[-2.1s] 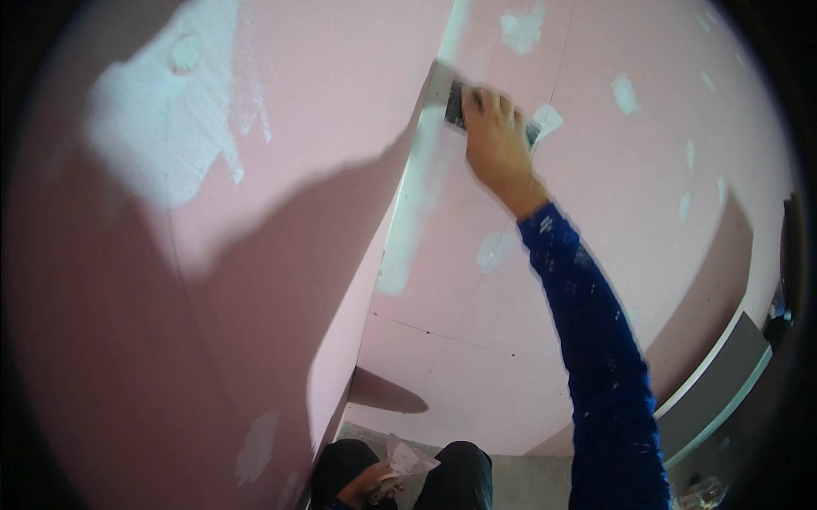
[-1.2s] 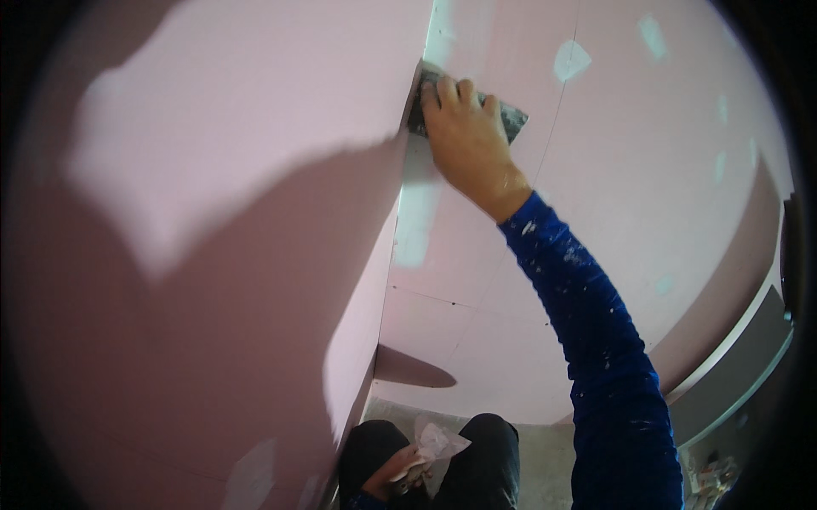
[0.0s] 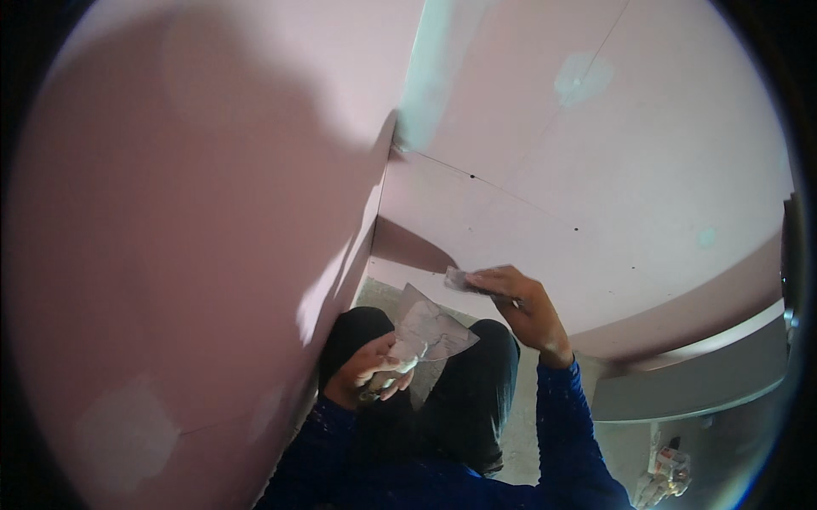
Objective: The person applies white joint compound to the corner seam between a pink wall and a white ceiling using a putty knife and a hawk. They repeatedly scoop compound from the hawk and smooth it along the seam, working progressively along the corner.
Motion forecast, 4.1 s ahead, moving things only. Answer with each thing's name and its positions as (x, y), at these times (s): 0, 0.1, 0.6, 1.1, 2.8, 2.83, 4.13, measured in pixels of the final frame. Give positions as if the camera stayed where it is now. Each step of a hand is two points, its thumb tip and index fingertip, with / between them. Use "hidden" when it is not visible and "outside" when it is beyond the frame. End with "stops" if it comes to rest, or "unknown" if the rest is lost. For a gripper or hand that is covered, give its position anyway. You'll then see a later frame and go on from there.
dark rectangular scraper blade: (483, 288) (488, 317) (498, 307) (492, 367) (409, 249) (406, 249) (395, 246)
right hand: (490, 302)/(469, 280) (493, 332)/(473, 314) (512, 324)/(500, 300) (512, 380)/(477, 377) (402, 251)/(402, 245) (400, 248)/(399, 242) (387, 236)/(384, 229)

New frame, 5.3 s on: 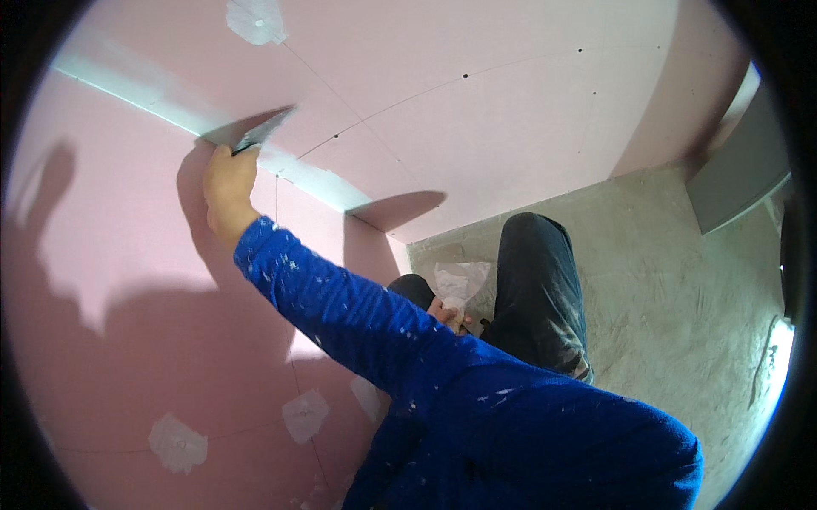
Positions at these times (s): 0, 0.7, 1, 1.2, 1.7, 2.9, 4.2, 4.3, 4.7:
dark rectangular scraper blade: (259, 134) (374, 211) (328, 181) (295, 148) (367, 215) (258, 120) (475, 242) (489, 216) (487, 274)
wide putty knife with yellow-black handle: (457, 289) (457, 286) (459, 287) (458, 291) (457, 286) (458, 285) (404, 297) stops
left hand: (457, 310)/(461, 297) (456, 311)/(458, 302) (456, 309)/(457, 298) (456, 309)/(456, 298) (454, 305)/(454, 292) (447, 313)/(450, 303) (395, 334)/(421, 289) (395, 336)/(420, 295) (405, 328)/(423, 294)
right hand: (231, 157)/(253, 143) (357, 213)/(357, 203) (305, 184)/(312, 173) (256, 158)/(264, 154) (350, 217)/(345, 213) (223, 142)/(252, 136) (496, 259)/(457, 236) (502, 239)/(464, 215) (514, 269)/(465, 284)

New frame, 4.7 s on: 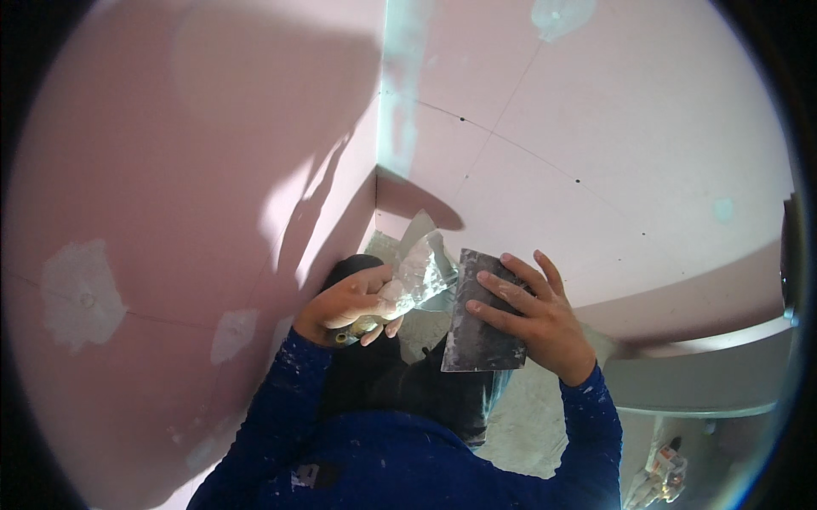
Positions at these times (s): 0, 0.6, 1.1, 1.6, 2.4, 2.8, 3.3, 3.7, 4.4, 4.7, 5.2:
dark rectangular scraper blade: (486, 314) (507, 305) (498, 311) (435, 246) (386, 237) (386, 207) (386, 241) (385, 251) (383, 219) (382, 181) (381, 229)
wide putty knife with yellow-black handle: (411, 280) (423, 290) (423, 308) (425, 308) (451, 294) (449, 292) (449, 297) (450, 302) (423, 313) (330, 312) (326, 316)
left hand: (394, 307)/(417, 289) (398, 313)/(417, 307) (405, 327)/(419, 313) (395, 324)/(423, 317) (436, 299)/(449, 301) (434, 299)/(449, 302) (435, 304)/(451, 303) (436, 307)/(446, 307) (400, 318)/(418, 320) (305, 324)/(338, 325) (311, 327)/(330, 311)
right hand: (504, 324)/(470, 309) (524, 317)/(492, 306) (523, 322)/(490, 308) (431, 254)/(426, 243) (375, 231)/(375, 227) (377, 196)/(376, 191) (377, 236)/(378, 231) (376, 245)/(378, 243) (374, 211)/(373, 206) (372, 170)/(370, 174) (374, 218)/(369, 214)

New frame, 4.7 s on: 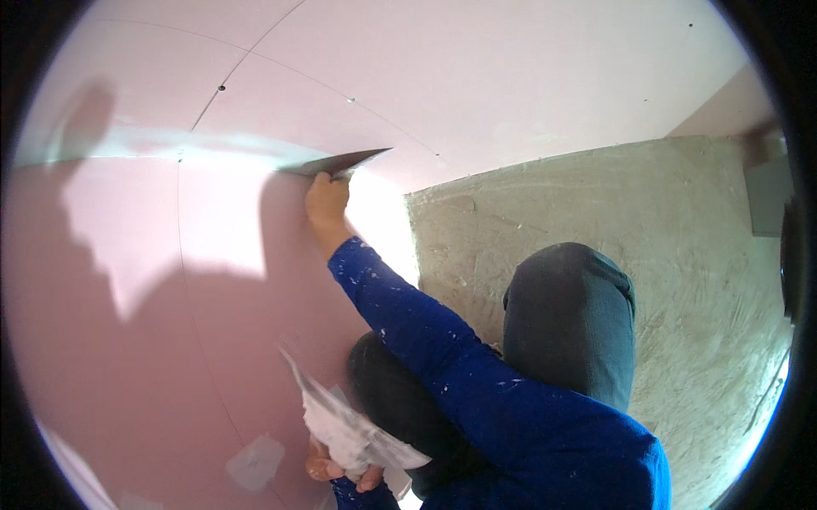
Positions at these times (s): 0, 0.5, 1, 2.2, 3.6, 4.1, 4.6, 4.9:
dark rectangular scraper blade: (347, 164) (399, 206) (410, 191) (415, 194) (559, 276) (546, 240) (653, 259) (613, 248)
wide putty knife with yellow-black handle: (345, 431) (371, 401) (379, 405) (372, 414) (430, 333) (353, 355) (410, 315) (415, 281)
left hand: (323, 463)/(356, 447) (354, 435)/(379, 383) (355, 435)/(393, 399) (355, 440)/(379, 421) (411, 394)/(441, 335) (335, 430)/(366, 331) (397, 411)/(423, 297) (408, 379)/(435, 274)
right hand: (322, 170)/(332, 170) (379, 205)/(373, 203) (395, 192)/(392, 186) (397, 199)/(398, 193) (552, 294)/(514, 243) (557, 257)/(524, 214) (668, 221)/(597, 290) (654, 231)/(593, 248)

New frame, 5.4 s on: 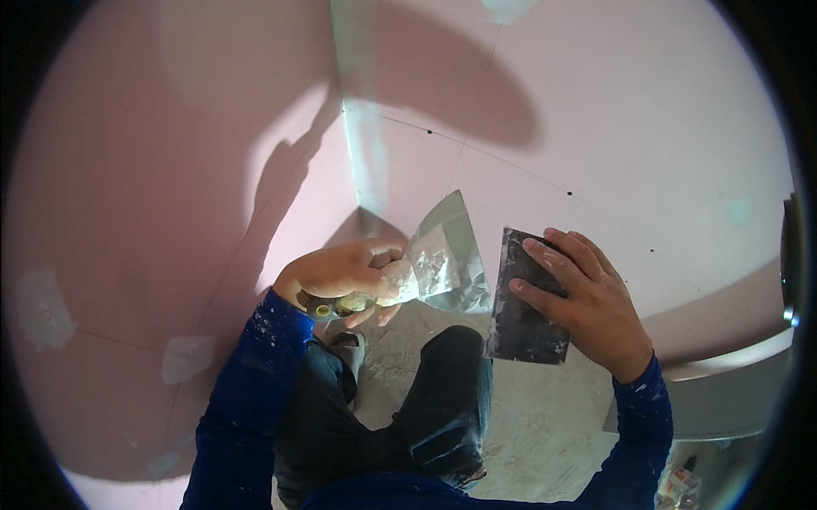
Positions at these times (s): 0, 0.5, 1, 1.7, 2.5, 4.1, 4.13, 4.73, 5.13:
dark rectangular scraper blade: (532, 297) (488, 312) (416, 289) (379, 281) (372, 243) (377, 273) (377, 273) (379, 268) (375, 256)
wide putty knife with yellow-black handle: (428, 268) (424, 263) (363, 134) (327, 153) (327, 160) (319, 162) (319, 162) (341, 170) (337, 166)
left hand: (395, 294)/(421, 270) (399, 289)/(418, 266) (307, 178)/(369, 135) (308, 209)/(338, 159) (307, 213)/(335, 153) (308, 219)/(323, 136) (308, 221)/(323, 136) (324, 219)/(348, 150) (326, 218)/(340, 151)
right hand: (539, 309)/(508, 287) (513, 318)/(479, 300) (412, 299)/(407, 284) (368, 274)/(372, 273) (361, 236)/(354, 235) (369, 269)/(369, 265) (369, 268)/(369, 265) (371, 263)/(373, 259) (368, 246)/(364, 243)

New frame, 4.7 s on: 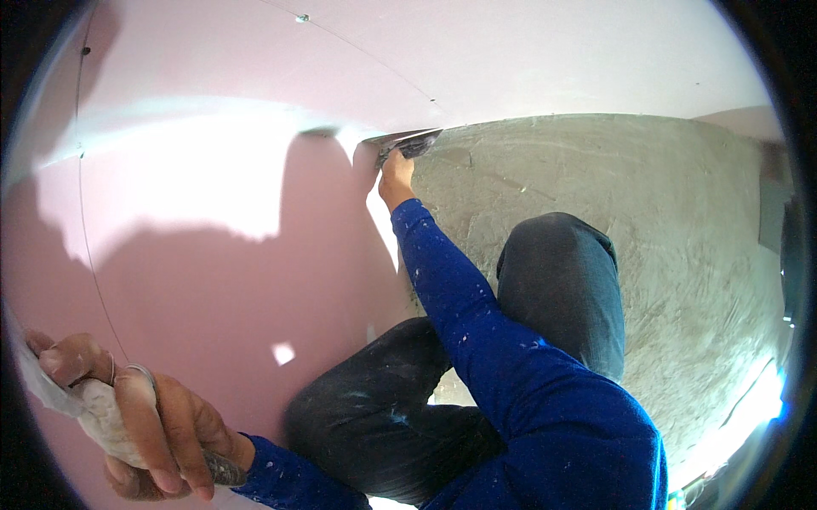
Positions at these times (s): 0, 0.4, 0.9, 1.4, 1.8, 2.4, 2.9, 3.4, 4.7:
dark rectangular scraper blade: (408, 145) (390, 141) (406, 162) (413, 148) (404, 144) (345, 142) (412, 152) (407, 148) (409, 173)
left hand: (125, 460)/(53, 325) (126, 445)/(64, 310) (125, 448)/(60, 322) (137, 462)/(53, 334) (131, 460)/(61, 332) (126, 463)/(61, 333) (163, 497)/(47, 328) (139, 471)/(51, 333) (132, 473)/(69, 340)
right hand: (394, 149)/(394, 141) (371, 139)/(367, 137) (384, 163)/(377, 166) (393, 156)/(393, 149) (388, 148)/(388, 140) (317, 164)/(310, 168) (394, 158)/(393, 154) (389, 150)/(392, 148) (389, 174)/(389, 167)

